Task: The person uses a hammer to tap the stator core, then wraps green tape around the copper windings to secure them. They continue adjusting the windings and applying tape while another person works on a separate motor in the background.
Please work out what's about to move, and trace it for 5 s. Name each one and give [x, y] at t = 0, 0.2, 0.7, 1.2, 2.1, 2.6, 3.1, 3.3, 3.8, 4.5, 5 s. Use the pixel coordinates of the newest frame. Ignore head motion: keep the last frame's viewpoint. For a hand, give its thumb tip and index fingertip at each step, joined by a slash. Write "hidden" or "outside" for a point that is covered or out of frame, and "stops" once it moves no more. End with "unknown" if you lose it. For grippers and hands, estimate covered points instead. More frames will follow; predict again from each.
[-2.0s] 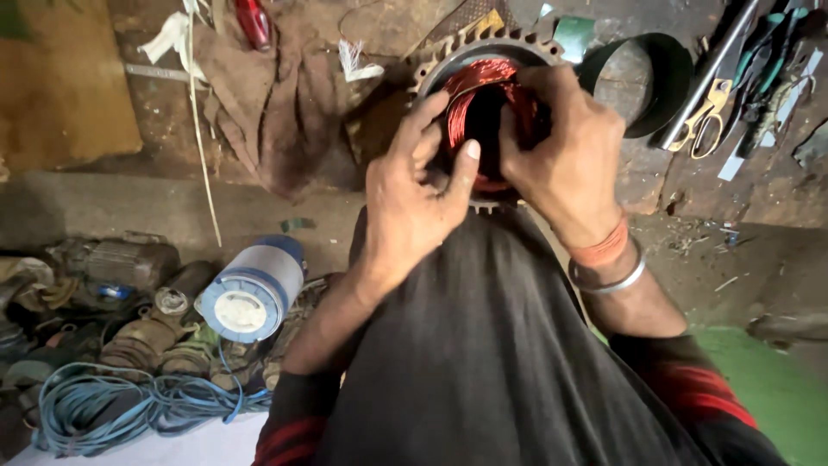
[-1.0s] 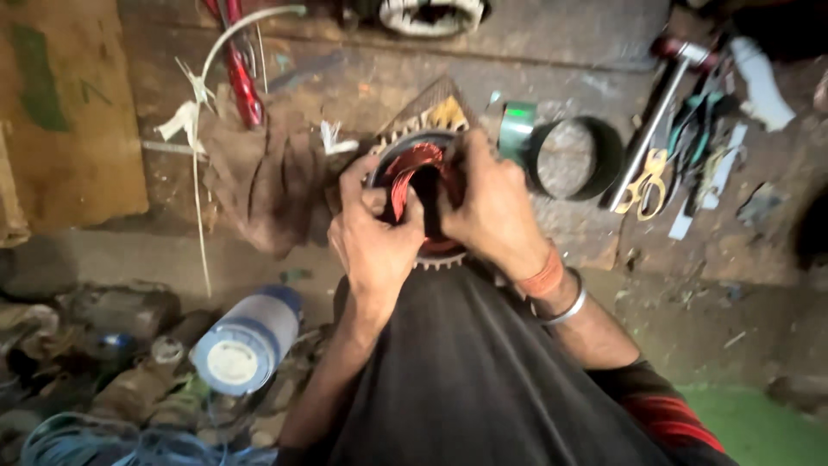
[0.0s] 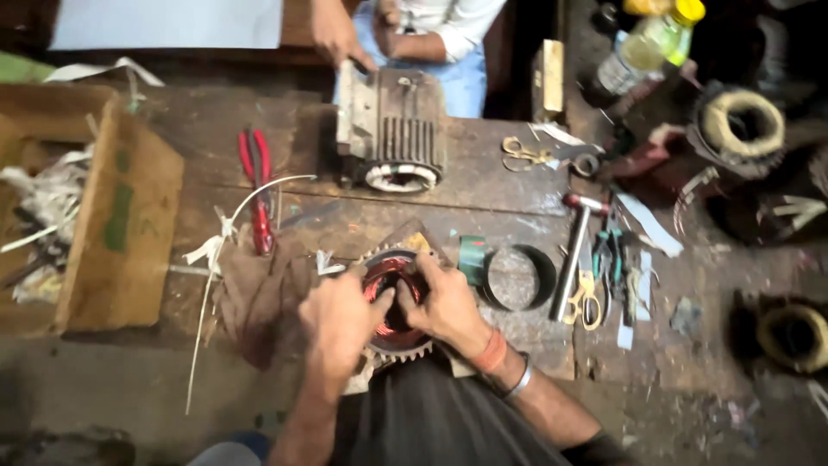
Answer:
finned motor stator with copper windings: [397, 304] [395, 304] [397, 304] [399, 304] [398, 303] [388, 296] [377, 310] [392, 307] [402, 302] [402, 302] [393, 303]
left hand: [389, 293]/[362, 275] [378, 295]/[366, 279] [372, 299]/[364, 290] [375, 304]/[366, 281] [365, 323]/[360, 292] unknown
right hand: [400, 285]/[411, 269] [400, 284]/[414, 275] [400, 290]/[409, 283] [408, 295]/[424, 284] [405, 326]/[444, 264] [357, 317]/[382, 272] [375, 320]/[402, 272] [398, 318]/[427, 260] [417, 307]/[443, 247] [462, 286]/[460, 268] [431, 309]/[434, 291]

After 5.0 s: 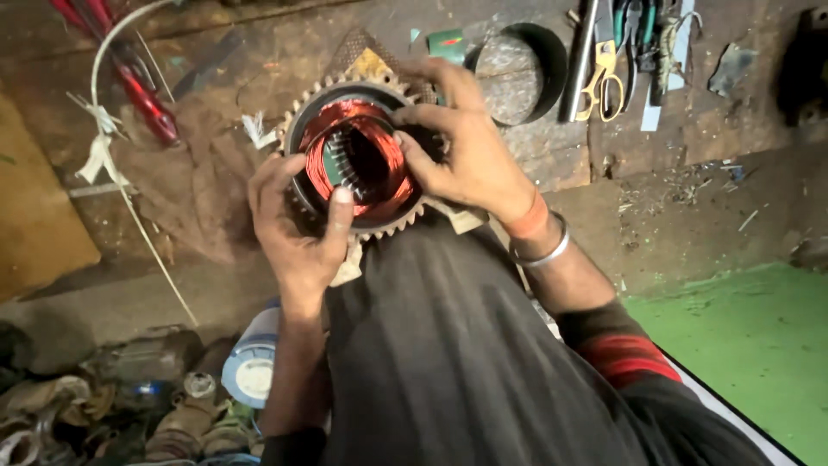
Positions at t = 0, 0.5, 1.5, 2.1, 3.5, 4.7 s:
long curled green insulation strip: [515, 74] [515, 74] [515, 74] [494, 22] [433, 226] [478, 168]
short green insulation piece: [331, 168] [331, 168] [176, 231] [233, 163] stops
left hand: [342, 195]/[300, 162] [338, 189]/[301, 159] [195, 169]/[157, 141] [337, 172]/[323, 88] [322, 297]/[305, 258] [258, 337]/[336, 293]
right hand: [408, 149]/[405, 123] [397, 142]/[397, 121] [434, 122]/[435, 89] [494, 148]/[491, 127] [510, 152]/[521, 91] [591, 84]/[547, 81]

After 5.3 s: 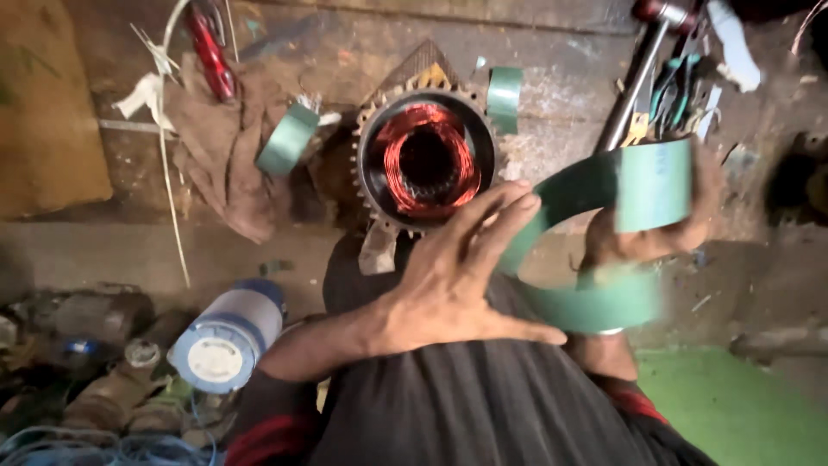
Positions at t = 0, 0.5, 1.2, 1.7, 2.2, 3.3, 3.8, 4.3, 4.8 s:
long curled green insulation strip: [602, 194] [513, 152] [561, 180] [627, 201] [625, 130] [648, 126] [624, 88] [619, 93] [598, 106]
left hand: [547, 327]/[517, 207] [387, 143]/[392, 113] [471, 164]/[468, 141] [437, 104]/[436, 87] [401, 124]/[404, 107] [405, 131]/[406, 113] [386, 141]/[383, 123] [375, 149]/[381, 129] [370, 157]/[378, 135]
right hand: [631, 167]/[689, 142] [641, 130]/[736, 113] [482, 177]/[486, 132] [492, 143]/[489, 107] [473, 132]/[451, 105] [486, 144]/[471, 119] [463, 134]/[436, 122] [475, 135]/[455, 129] [457, 145]/[422, 125]

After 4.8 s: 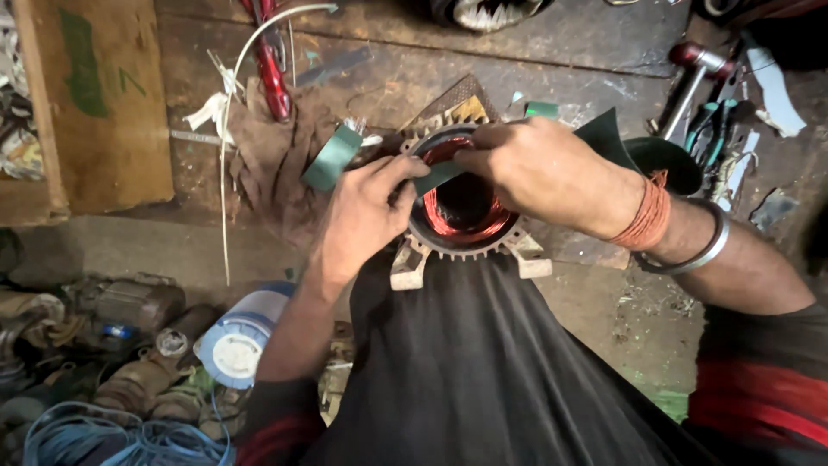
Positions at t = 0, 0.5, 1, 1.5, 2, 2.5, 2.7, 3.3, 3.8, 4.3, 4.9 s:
long curled green insulation strip: [627, 153] [612, 154] [644, 150] [438, 330] [472, 344] [491, 325] [512, 324] [526, 310] [522, 318] [535, 316] [560, 288]
left hand: [409, 183]/[418, 165] [413, 191]/[410, 158] [446, 176]/[446, 151] [442, 171]/[444, 162] [442, 170]/[442, 169] [440, 171]/[442, 163] [438, 170]/[446, 162] [448, 174]/[450, 167] [431, 169]/[436, 159] [442, 163]/[437, 155] [450, 156]/[423, 160]
right hand: [491, 178]/[459, 159] [472, 175]/[473, 168] [489, 175]/[462, 157] [500, 182]/[490, 164] [501, 197]/[474, 155] [500, 188]/[485, 159] [515, 192]/[497, 151] [492, 187]/[487, 158] [500, 192]/[484, 164] [505, 180]/[500, 159] [512, 173]/[504, 160]

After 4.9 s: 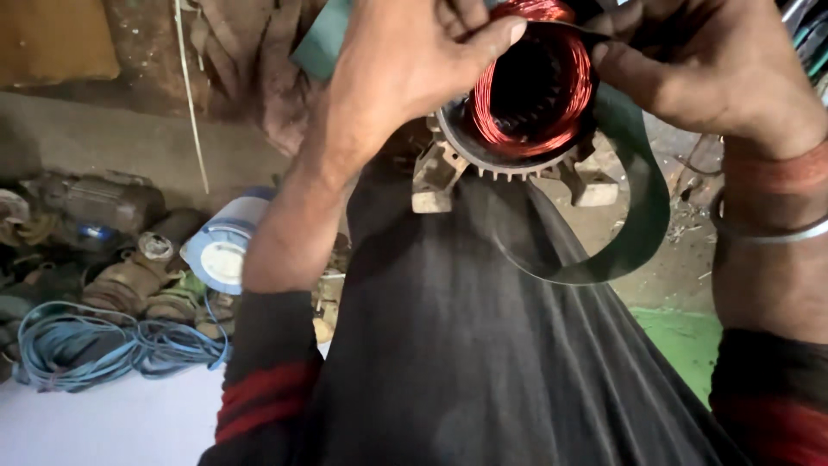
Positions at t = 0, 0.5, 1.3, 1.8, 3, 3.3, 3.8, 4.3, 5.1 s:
long curled green insulation strip: [637, 220] [633, 220] [605, 242] [611, 244] [630, 224] [623, 235] [591, 255] [561, 237] [558, 219]
left hand: [513, 23]/[470, 28] [479, 116]/[457, 73] [495, 94]/[469, 84] [496, 90]/[459, 101] [519, 28]/[499, 14] [506, 31]/[488, 24] [495, 28]/[475, 22] [502, 21]/[461, 31] [421, 132]/[445, 50]
right hand: [599, 56]/[592, 34] [598, 60]/[597, 43] [586, 59]/[582, 46] [584, 53]/[583, 53] [599, 70]/[580, 70] [591, 57]/[588, 78] [579, 47]/[577, 75] [544, 39]/outside [545, 38]/[547, 11]

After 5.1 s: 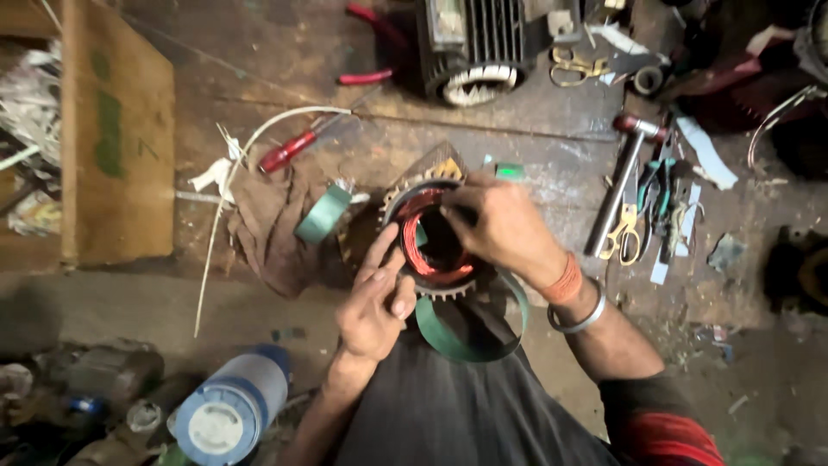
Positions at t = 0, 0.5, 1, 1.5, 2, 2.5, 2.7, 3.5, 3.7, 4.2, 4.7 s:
long curled green insulation strip: [485, 330] [486, 321] [482, 317] [491, 312] [496, 309] [493, 320] [498, 281] [568, 294] [573, 287] [513, 301] [500, 337]
left hand: [377, 276]/[394, 225] [371, 263]/[393, 222] [413, 254]/[392, 214] [421, 255]/[389, 209] [437, 204]/[431, 190] [435, 204]/[445, 192] [424, 205]/[455, 194] [453, 202]/[460, 194] [438, 204]/[466, 192] [432, 212]/[460, 194] [442, 219]/[464, 197]
right hand: [449, 215]/[447, 200] [442, 207]/[441, 202] [446, 210]/[431, 199] [445, 208]/[440, 197] [463, 213]/[458, 191] [510, 248]/[486, 192] [513, 260]/[486, 226] [496, 245]/[487, 220] [499, 247]/[477, 233] [490, 249]/[484, 235] [536, 219]/[543, 226]

